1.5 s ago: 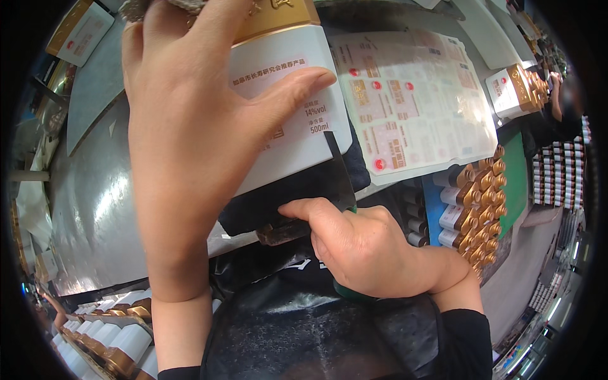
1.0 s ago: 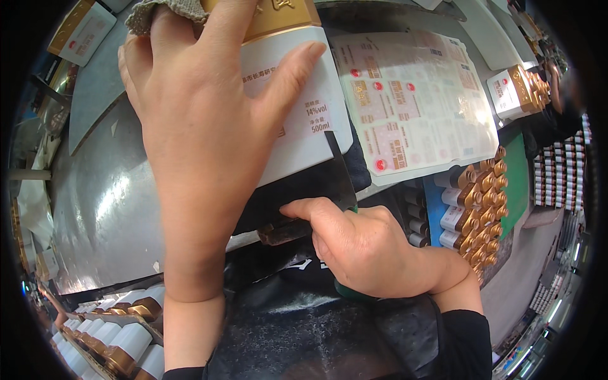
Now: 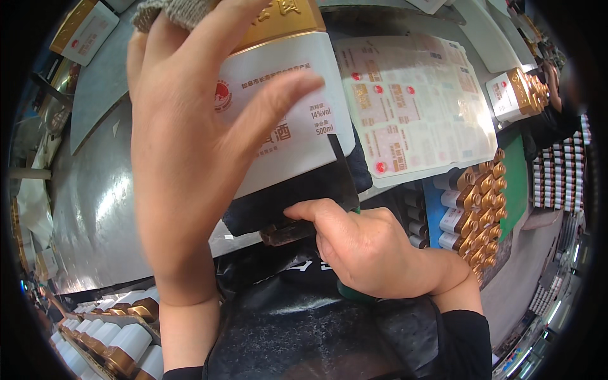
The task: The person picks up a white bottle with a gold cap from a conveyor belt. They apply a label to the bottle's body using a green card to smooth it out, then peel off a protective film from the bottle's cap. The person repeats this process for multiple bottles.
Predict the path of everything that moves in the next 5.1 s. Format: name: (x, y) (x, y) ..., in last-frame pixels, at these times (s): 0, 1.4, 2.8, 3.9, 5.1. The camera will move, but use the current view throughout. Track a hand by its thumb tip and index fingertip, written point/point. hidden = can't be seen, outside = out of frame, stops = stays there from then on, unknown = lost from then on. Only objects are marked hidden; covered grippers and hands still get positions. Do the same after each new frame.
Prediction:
white bottle with gold top: (271, 76) (280, 84) (252, 90) (242, 91) (256, 89)
green smoothing card: (353, 293) (357, 294) (392, 201) (400, 234) (369, 298)
black notched gauge strip: (343, 173) (342, 172) (358, 45) (411, 75) (345, 165)
left hand: (301, 119)/(306, 6) (305, 123)/(306, 12) (260, 138)/(167, 53) (226, 168)/(163, 72) (249, 182)/(234, 121)
right hand: (321, 230)/(302, 209) (337, 229)/(303, 216) (321, 128)/(357, 104) (359, 176)/(364, 163) (334, 217)/(306, 216)

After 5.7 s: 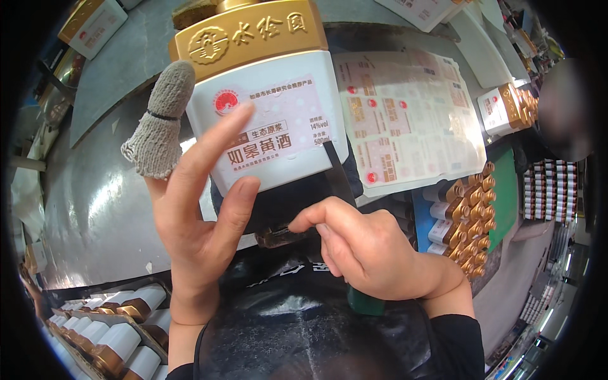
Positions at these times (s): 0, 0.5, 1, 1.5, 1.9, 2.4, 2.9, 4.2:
green smoothing card: (366, 300) (427, 105) (272, 201) (387, 56) (400, 96) (336, 180) (359, 148) (412, 180)
black notched gauge strip: (337, 173) (438, 51) (474, 43) (536, 38) (484, 38) (497, 141) hidden (510, 140)
left hand: (252, 179)/(236, 117) (257, 155)/(187, 72) (210, 158)/(177, 90) (262, 141)/(192, 69) (242, 143)/(184, 75) (227, 132)/(187, 75) (225, 132)/(188, 70) (287, 205)/(332, 172)
right hand: (330, 233)/(307, 226) (431, 66)/(407, 62) (323, 184)/(295, 180) (391, 80)/(410, 39) (410, 90)/(412, 57) (368, 186)/(350, 184) (388, 169)/(377, 164) (411, 195)/(426, 172)

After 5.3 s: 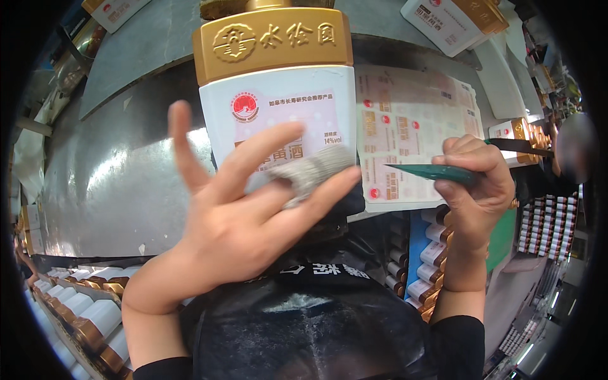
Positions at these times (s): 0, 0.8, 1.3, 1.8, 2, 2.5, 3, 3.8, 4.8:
white bottle with gold top: (277, 95) (277, 95) (277, 95) (259, 109) (246, 119) (229, 113) (241, 105) (283, 100) (283, 100)
green smoothing card: (432, 172) (223, 122) (317, 256) (419, 159) (420, 148) (428, 196) (430, 245) (434, 250) (428, 211)
black notched gauge strip: (518, 146) hidden hidden (423, 95) (416, 88) (457, 206) (458, 219) hidden outside
narrow neck label strip: hidden hidden hidden hidden hidden (424, 188) (432, 194) (442, 209) (331, 84)
left hand: (285, 201)/(332, 177) (157, 182)/(158, 143) (159, 165)/(169, 130) (138, 134)/(144, 104) (137, 137)/(142, 112) (128, 122)/(131, 98) (119, 129)/(123, 96) (98, 116)/(104, 67) (262, 104)/(305, 54)
right hand: (424, 184)/(445, 162) (250, 145)/(231, 130) (337, 252)/(333, 234) (413, 121)/(405, 105) (416, 119)/(405, 99) (440, 216)/(442, 196) (438, 217)/(442, 202) (442, 214)/(442, 217) (360, 77)/(362, 72)

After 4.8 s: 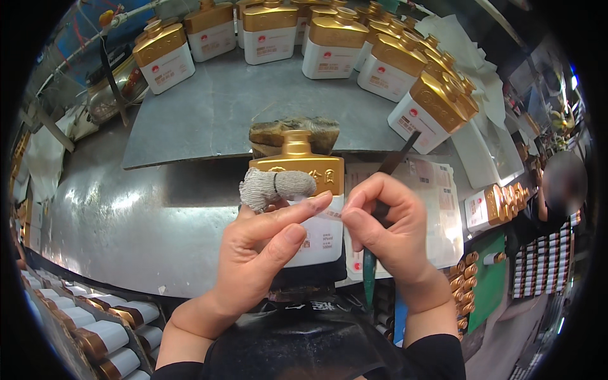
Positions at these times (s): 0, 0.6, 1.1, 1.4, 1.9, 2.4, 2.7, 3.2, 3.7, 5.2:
white bottle with gold top: (302, 204) (302, 204) (296, 209) (296, 211) (295, 211) (295, 212) (294, 211) (296, 213) (294, 210) (285, 199)
green smoothing card: (369, 274) (364, 201) (366, 197) (365, 195) (367, 190) (362, 165) (363, 167) (387, 181) (383, 200) (401, 283)
black notched gauge strip: (399, 157) (340, 101) (339, 101) (337, 100) (336, 97) (307, 86) (305, 83) (365, 90) (367, 113) (420, 213)
narrow neck label strip: (329, 213) (300, 161) (304, 163) (301, 162) (302, 162) (297, 162) (296, 161) (299, 162) (295, 160) hidden
left hand: (301, 230)/(318, 198) (260, 155)/(267, 140) (291, 160)/(280, 143) (288, 159)/(285, 142) (290, 160)/(288, 145) (290, 162)/(286, 147) (289, 162)/(286, 145) (291, 163)/(287, 146) (292, 152)/(282, 149) (239, 168)/(253, 138)
right hand: (341, 216)/(344, 210) (321, 153)/(328, 156) (322, 152)/(329, 156) (322, 150)/(330, 155) (321, 149)/(331, 151) (312, 152)/(330, 134) (312, 148)/(323, 133) (342, 147)/(351, 143) (343, 165)/(348, 161) (397, 239)/(394, 240)

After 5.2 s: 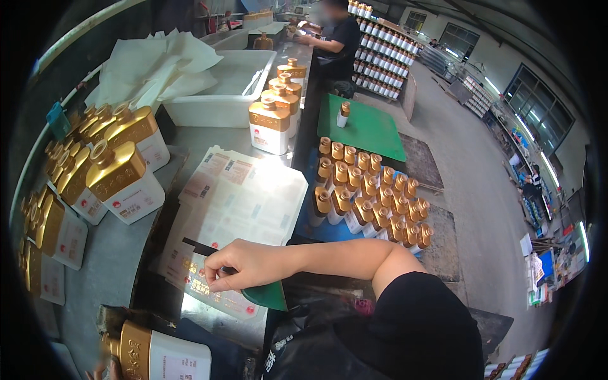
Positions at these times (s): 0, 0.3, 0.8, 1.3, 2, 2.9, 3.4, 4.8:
white bottle with gold top: hidden hidden hidden hidden hidden hidden outside (162, 370)
green smoothing card: (268, 294) (284, 286) (295, 257) (271, 255) hidden hidden (287, 202) hidden
black notched gauge strip: (202, 249) (220, 235) (246, 213) (216, 220) (159, 234) hidden hidden (279, 204)
left hand: outside/(110, 357) (123, 379)/(110, 347) (100, 337)/(103, 339) unknown
right hand: (214, 290)/(219, 287) (229, 280)/(234, 277) (251, 247)/(251, 248) (228, 253)/(232, 253) (188, 268)/(192, 271) (184, 323)/(187, 322) (265, 186)/(251, 202) (291, 222)/(271, 218)

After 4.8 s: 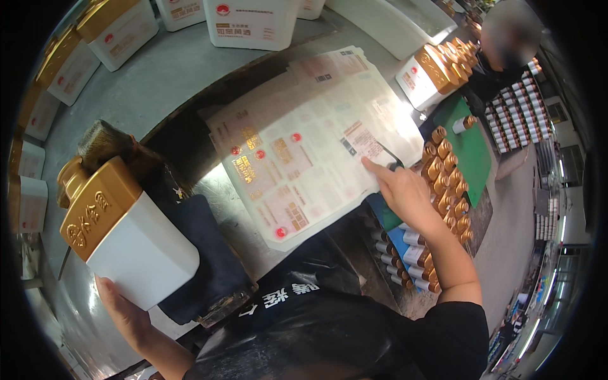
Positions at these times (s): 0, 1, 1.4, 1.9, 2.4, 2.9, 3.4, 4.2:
white bottle with gold top: (130, 233) (140, 225) (127, 253) (126, 253) (133, 244) (133, 243) (127, 251) (128, 247)
green smoothing card: hidden (416, 210) (286, 316) (237, 265) (218, 259) (224, 267) (220, 260) (239, 260)
black notched gauge strip: (389, 155) (344, 147) (207, 134) (174, 128) (148, 129) (145, 146) (139, 154) (147, 144)
text label with barcode: (363, 143) (411, 174) (198, 260) (151, 274) (154, 264) (154, 266) (145, 269) (149, 268)
left hand: (97, 275)/(106, 253) (159, 274)/(140, 236) (125, 311)/(96, 284) (152, 286)/(86, 237) (108, 248)/(67, 218) (125, 246)/(68, 212) (107, 277)/(74, 226) (148, 285)/(66, 224)
right hand: (385, 181)/(371, 161) (418, 175)/(418, 179) (209, 243)/(233, 243) (178, 214)/(180, 184) (143, 220)/(159, 155) (152, 241)/(160, 170) (130, 218)/(159, 184) (164, 247)/(161, 177)

